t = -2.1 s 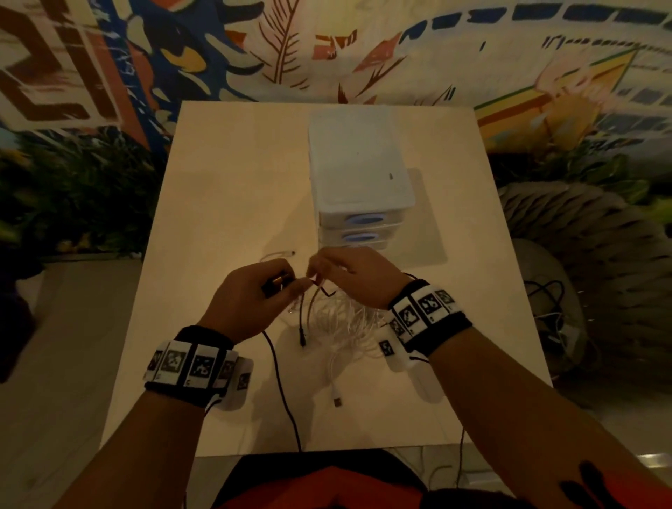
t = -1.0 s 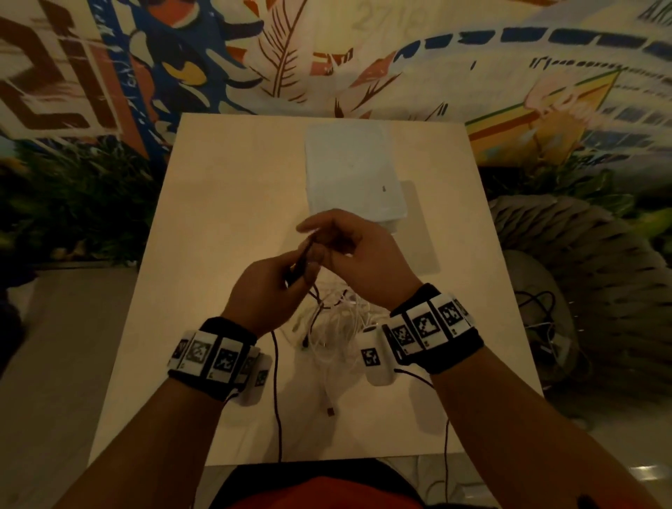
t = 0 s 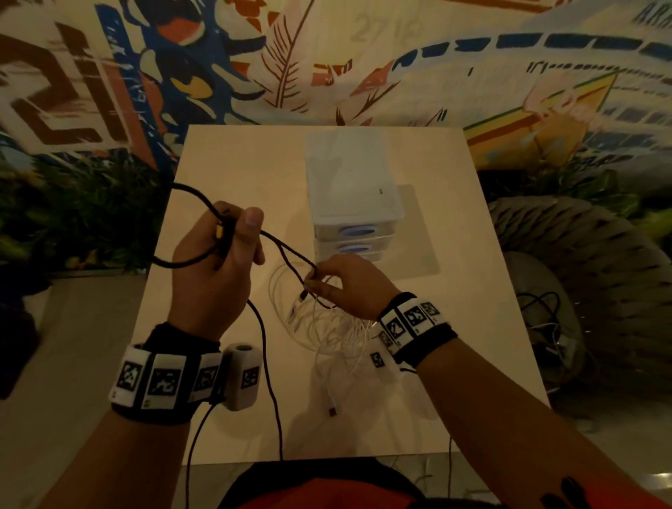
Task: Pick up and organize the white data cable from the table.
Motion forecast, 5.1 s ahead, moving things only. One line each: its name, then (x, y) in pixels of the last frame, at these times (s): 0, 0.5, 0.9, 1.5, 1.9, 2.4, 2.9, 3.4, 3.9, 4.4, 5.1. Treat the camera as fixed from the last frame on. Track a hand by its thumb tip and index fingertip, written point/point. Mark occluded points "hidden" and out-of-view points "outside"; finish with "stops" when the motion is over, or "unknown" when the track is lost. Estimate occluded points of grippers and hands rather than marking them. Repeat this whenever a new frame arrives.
black cables: (226, 233) (212, 240) (258, 225) (299, 239) (259, 220) (268, 233) (333, 277) (352, 325) (342, 306) (402, 260) (433, 319)
left hand: (253, 210)/(257, 235) (233, 216)/(241, 239) (252, 240)/(244, 259) (302, 246)/(311, 245) (278, 218)/(299, 231) (277, 226)/(304, 246) (338, 295)/(330, 332) (394, 369)/(368, 374) (371, 301)/(355, 330) (371, 332)/(315, 338) (341, 302)/(295, 328)
right hand: (307, 283)/(309, 279) (298, 297)/(298, 288) (318, 232)/(320, 245) (311, 212)/(312, 215) (312, 283)/(315, 248) (334, 291)/(331, 288) (536, 223)/(511, 222) (356, 292)/(355, 313) (358, 341)/(377, 322) (481, 276)/(497, 293) (467, 284)/(444, 274)

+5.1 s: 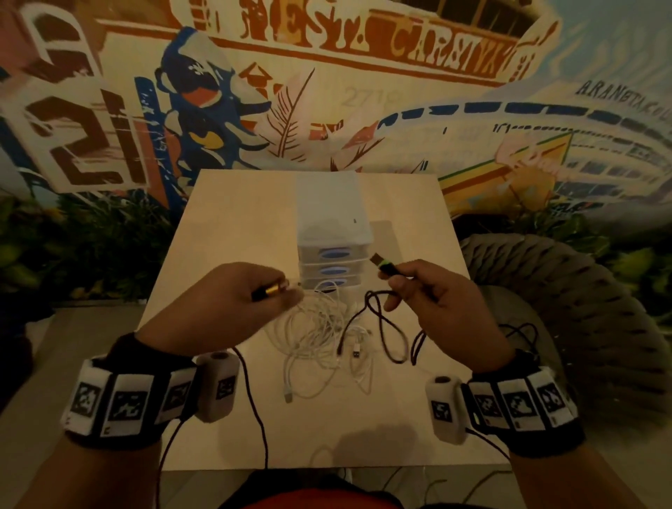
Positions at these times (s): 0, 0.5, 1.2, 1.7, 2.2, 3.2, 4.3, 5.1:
black cables: (373, 304) (330, 279) (297, 287) (279, 346) (248, 325) (297, 352) (289, 391) (272, 396)
left hand: (302, 290)/(265, 310) (325, 254)/(346, 270) (241, 223)/(264, 245) (283, 235)/(273, 267) (207, 200)/(214, 232) (308, 255)/(310, 290) (315, 338)/(319, 347) (308, 352)/(289, 369)
right hand: (398, 277)/(384, 272) (329, 296)/(323, 282) (468, 379)/(479, 386) (411, 372)/(391, 394) (414, 485)/(424, 507) (288, 325)/(284, 326) (302, 315)/(297, 281) (345, 346)/(357, 352)

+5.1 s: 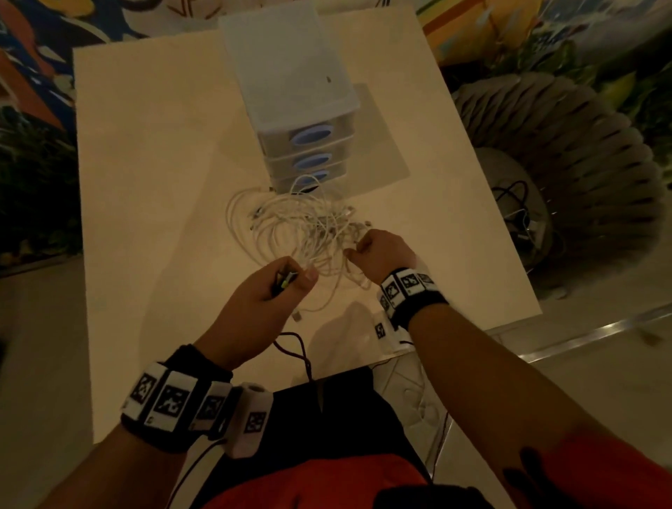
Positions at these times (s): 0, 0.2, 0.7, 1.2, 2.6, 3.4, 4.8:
black cables: (286, 331) (282, 331) (303, 313) (319, 297) (299, 279) (297, 291) (288, 287)
tangle of white cables: (304, 231) (308, 230) (326, 220) (338, 205) (318, 211) (308, 215) (298, 205)
left hand: (316, 271)/(295, 294) (309, 274)/(289, 297) (334, 249)/(325, 264) (353, 234)/(357, 224) (323, 203)/(330, 195) (322, 232)/(328, 232) (312, 218)/(316, 215)
right hand: (345, 249)/(358, 252) (353, 250)/(363, 255) (380, 265)/(382, 266) (371, 256)/(364, 244) (334, 218)/(329, 216) (357, 198)/(351, 204) (308, 241)/(309, 232)

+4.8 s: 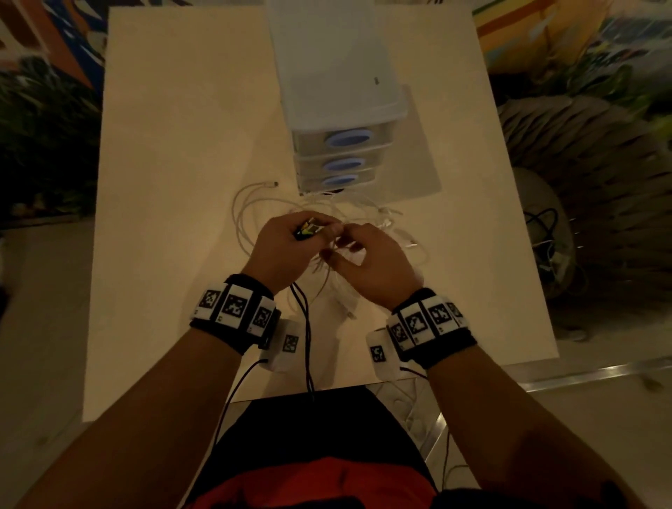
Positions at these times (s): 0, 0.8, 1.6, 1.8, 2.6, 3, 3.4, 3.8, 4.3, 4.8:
black cables: (300, 296) (296, 310) (292, 307) (279, 314) (290, 310) (286, 316) (281, 316) (270, 308) (264, 295) (267, 308)
tangle of white cables: (331, 226) (333, 236) (329, 242) (323, 239) (326, 242) (331, 240) (325, 242) (336, 245) (331, 243) (317, 246)
white USB cable: hidden hidden hidden hidden hidden hidden (258, 175) (237, 179) (231, 176) (289, 108)
left hand: (335, 226)/(340, 225) (337, 252)/(330, 240) (314, 239)/(322, 231) (282, 246)/(288, 244) (307, 247)/(311, 247) (313, 248)/(315, 247) (289, 236)/(290, 234) (257, 219)/(260, 210) (252, 203)/(251, 198) (296, 232)/(292, 213)
right hand: (328, 250)/(330, 239) (379, 212)/(370, 220) (357, 224)/(356, 227) (372, 219)/(370, 222) (347, 233)/(344, 240) (316, 258)/(323, 245) (341, 248)/(339, 256) (356, 245)/(369, 242) (318, 255)/(312, 249) (328, 184)/(325, 181)

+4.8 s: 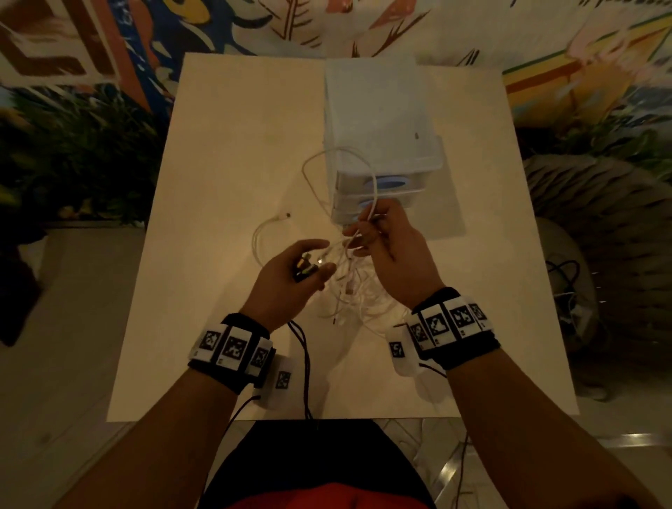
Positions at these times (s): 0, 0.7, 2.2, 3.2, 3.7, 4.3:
black cables: (297, 331) (297, 331) (268, 344) (294, 378) (274, 358) (252, 334)
tangle of white cables: (352, 278) (339, 276) (355, 315) stops
white USB cable: (341, 155) (301, 192) (355, 203) (344, 279) (329, 264) (310, 318)
left hand: (331, 263)/(329, 244) (317, 253)/(318, 252) (298, 278)/(292, 290) (351, 241)/(368, 263) (273, 199)/(301, 236) (163, 142)/(202, 205)
right hand: (367, 223)/(365, 220) (350, 286)/(343, 278) (392, 219)/(400, 212) (343, 273)/(322, 251) (371, 293)/(357, 259) (496, 428)/(484, 443)

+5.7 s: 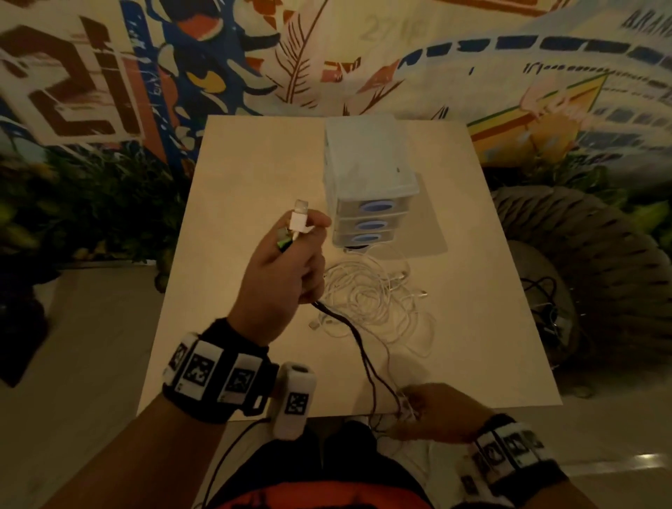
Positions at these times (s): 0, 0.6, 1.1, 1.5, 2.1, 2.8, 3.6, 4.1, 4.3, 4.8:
black cables: (336, 317) (332, 303) (357, 326) (347, 344) (353, 347) (322, 301) (277, 337) (278, 323) (292, 320) (316, 317)
tangle of white cables: (365, 294) (365, 294) (365, 294) (365, 294) (365, 294) (365, 294) (365, 294) (365, 294) (365, 294) (396, 263)
white USB cable: (352, 325) (335, 272) (371, 330) (362, 355) (371, 355) (323, 302) (261, 310) (265, 307) (278, 303) (303, 296)
left hand: (313, 230)/(327, 230) (348, 252)/(363, 241) (359, 261)/(372, 290) (355, 293)/(355, 302) (354, 291)/(349, 267) (339, 266)/(346, 252) (275, 281)/(288, 298) (288, 292)/(299, 309) (303, 291)/(313, 309) (328, 286)/(337, 305)
right hand: (388, 436)/(393, 401) (318, 302)/(323, 329) (365, 230)/(358, 208) (333, 264)/(324, 264) (331, 281)/(301, 255) (321, 311)/(327, 335) (349, 328)/(348, 327) (432, 293)/(440, 296) (415, 284)/(429, 285) (442, 277)/(435, 273)

